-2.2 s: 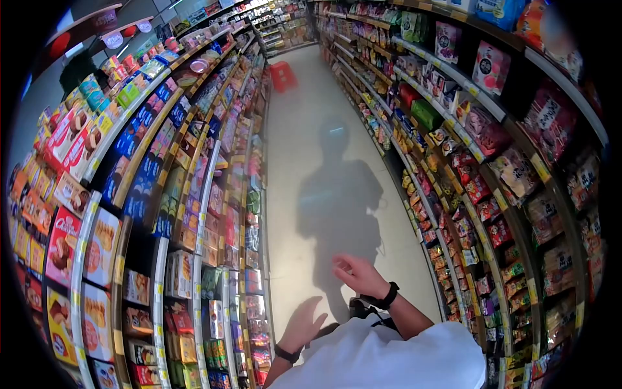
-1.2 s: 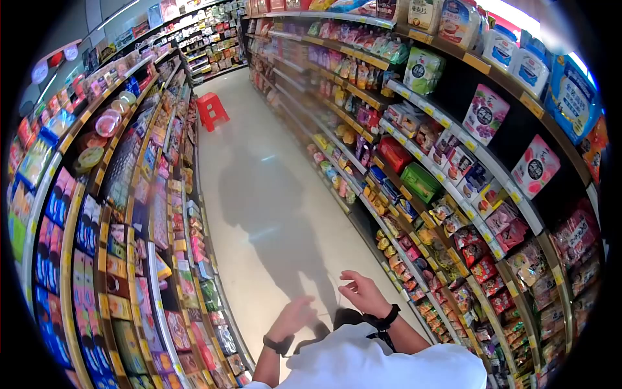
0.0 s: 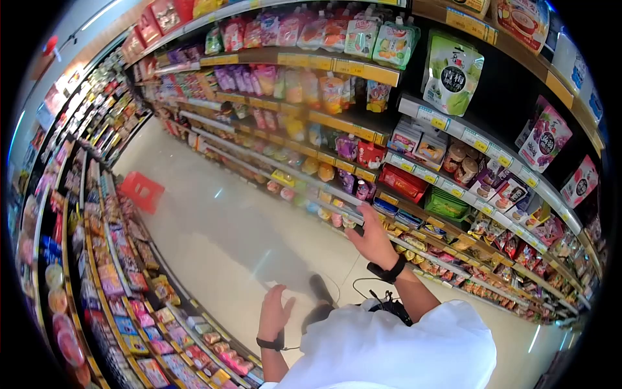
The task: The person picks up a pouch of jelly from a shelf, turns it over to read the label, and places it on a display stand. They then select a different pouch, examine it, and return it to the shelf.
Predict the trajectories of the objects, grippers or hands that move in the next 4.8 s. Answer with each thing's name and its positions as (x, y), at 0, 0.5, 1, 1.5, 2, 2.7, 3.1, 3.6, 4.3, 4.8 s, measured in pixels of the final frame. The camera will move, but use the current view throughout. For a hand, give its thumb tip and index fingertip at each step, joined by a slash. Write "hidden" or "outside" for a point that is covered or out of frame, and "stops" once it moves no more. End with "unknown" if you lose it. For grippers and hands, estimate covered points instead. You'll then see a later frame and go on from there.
blue and orange spouted jelly pouch: (377, 95) (377, 95) (377, 95) hidden hidden (358, 100) (378, 129) (451, 262) (486, 365) (514, 377)
left hand: (294, 299)/(285, 287) (275, 214)/(275, 204) (322, 161)/(325, 147) (364, 114)/(359, 100) (366, 110)/(370, 103) (359, 116)/(354, 99) (363, 140)/(366, 128) (433, 257)/(443, 245) (470, 361)/(477, 357) (507, 370)/(510, 370)
right hand: (348, 230)/(359, 207) (352, 159)/(373, 151) (380, 126)/(393, 124) (385, 111)/(381, 110) (380, 110)/(374, 110) (355, 115)/(361, 106) (364, 144)/(375, 141) (429, 269)/(439, 265) (475, 363)/(478, 363) (505, 374)/(506, 377)

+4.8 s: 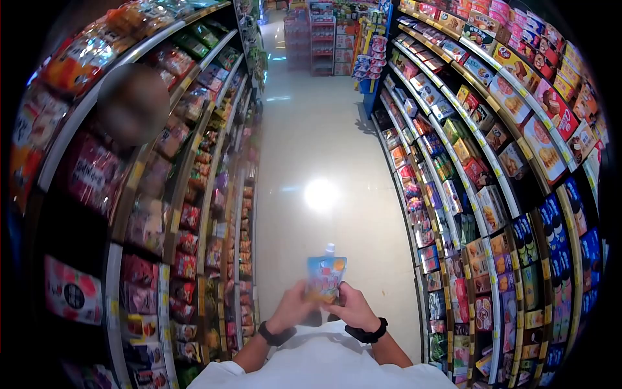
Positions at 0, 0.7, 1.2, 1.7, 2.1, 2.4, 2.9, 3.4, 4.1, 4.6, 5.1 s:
blue and orange spouted jelly pouch: (326, 277) (352, 148) (343, 108) (332, 77) (324, 63) (328, 51) (318, 45) (309, 34) (311, 26) (317, 25) (319, 20)
left hand: (318, 301)/(316, 286) (354, 157)/(351, 154) (343, 113)/(341, 110) (335, 80)/(329, 81) (328, 70)/(326, 68) (330, 55)/(327, 55) (320, 47)/(319, 48) (310, 33)/(309, 35) (311, 30)/(310, 30) (316, 26)/(316, 27) (317, 20)/(316, 20)
right hand: (324, 305)/(327, 289) (363, 157)/(359, 149) (344, 103)/(342, 104) (331, 72)/(330, 73) (325, 57)/(323, 60) (327, 45)/(326, 46) (317, 39)/(317, 40) (307, 31)/(308, 32) (312, 20)/(311, 21) (316, 21)/(316, 22) (318, 15)/(318, 17)

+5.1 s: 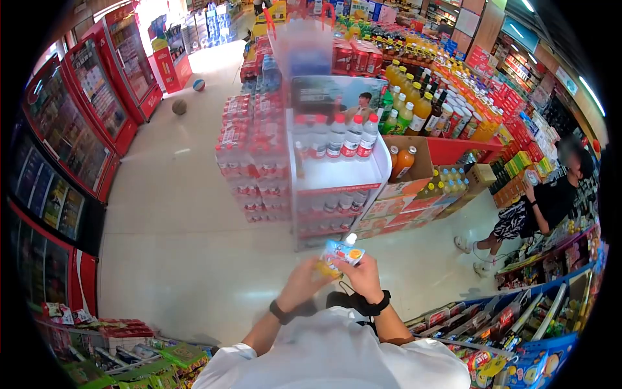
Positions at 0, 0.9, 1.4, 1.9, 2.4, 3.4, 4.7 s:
blue and orange spouted jelly pouch: (339, 258) (322, 165) (312, 163) (315, 162) (315, 162) hidden hidden
left hand: (332, 279)/(322, 262) (331, 182)/(320, 157) (326, 178)/(314, 159) (306, 188)/(302, 182) (239, 283)/(235, 279) outside unknown
right hand: (336, 259)/(335, 256) (323, 159)/(322, 158) (314, 156)/(313, 152) (321, 161)/(320, 146) (230, 258)/(221, 252) outside unknown

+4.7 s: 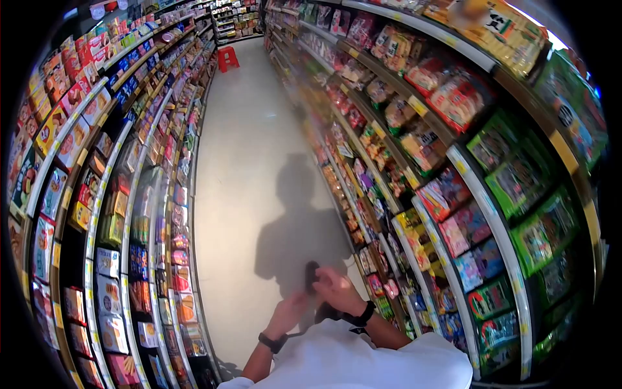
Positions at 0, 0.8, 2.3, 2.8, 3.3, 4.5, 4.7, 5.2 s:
left hand: (307, 305)/(305, 297) (254, 157)/(249, 150) (241, 71)/(239, 73) (242, 58)/(242, 59) (253, 50)/(253, 50) (299, 25)/(302, 26) stops
right hand: (318, 287)/(318, 273) (270, 133)/(272, 134) (253, 51)/(254, 51) (260, 43)/(263, 42) (278, 33)/(283, 32) (305, 29)/(306, 30) (304, 30)/(306, 30) (299, 26)/(302, 25)

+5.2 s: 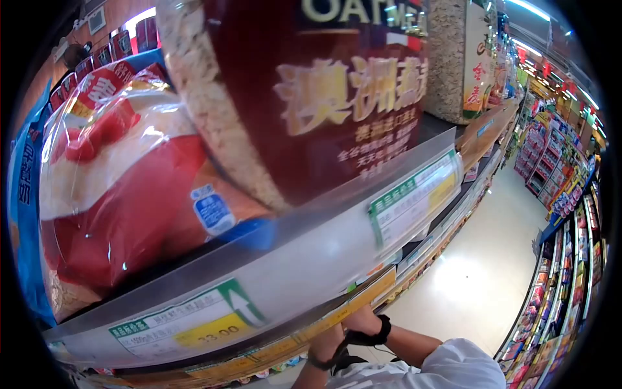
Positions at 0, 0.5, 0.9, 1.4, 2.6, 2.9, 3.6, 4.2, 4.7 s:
purple spouted jelly pouch: hidden (390, 329) (494, 324) (533, 298) (556, 211) (554, 202) (553, 178) (557, 169) (556, 166)
left hand: (340, 311)/(333, 299) (395, 337)/(372, 326) (485, 334)/(477, 317) (526, 313)/(527, 300) (552, 221)/(551, 219) (553, 211)/(551, 210) (553, 185)/(552, 186) (558, 173)/(556, 175) (557, 169)/(555, 171)
right hand: (325, 311)/(325, 297) (394, 335)/(394, 325) (507, 327)/(506, 325) (539, 301)/(542, 297) (561, 205)/(558, 206) (558, 196)/(555, 197) (555, 172)/(554, 174) (558, 165)/(557, 167) (557, 163)/(556, 165)

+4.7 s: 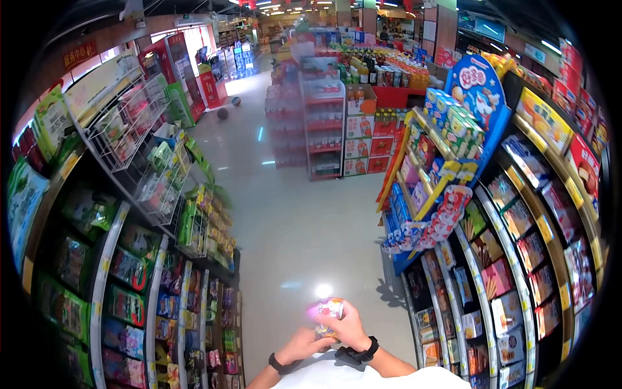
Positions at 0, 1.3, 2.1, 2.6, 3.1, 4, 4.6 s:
purple spouted jelly pouch: (328, 316) (312, 127) (321, 95) (320, 87) (320, 90) stops
left hand: (334, 342)/(330, 343) (318, 136)/(317, 138) (316, 96)/(314, 95) (321, 91)/(318, 86) (324, 92)/(318, 89) (314, 93)/(310, 92) (296, 113)/(291, 114)
right hand: (320, 315)/(323, 303) (308, 115)/(310, 116) (319, 93)/(322, 93) (318, 84)/(321, 85) (318, 86)/(320, 87) (318, 89)/(318, 86) (289, 104)/(289, 103)

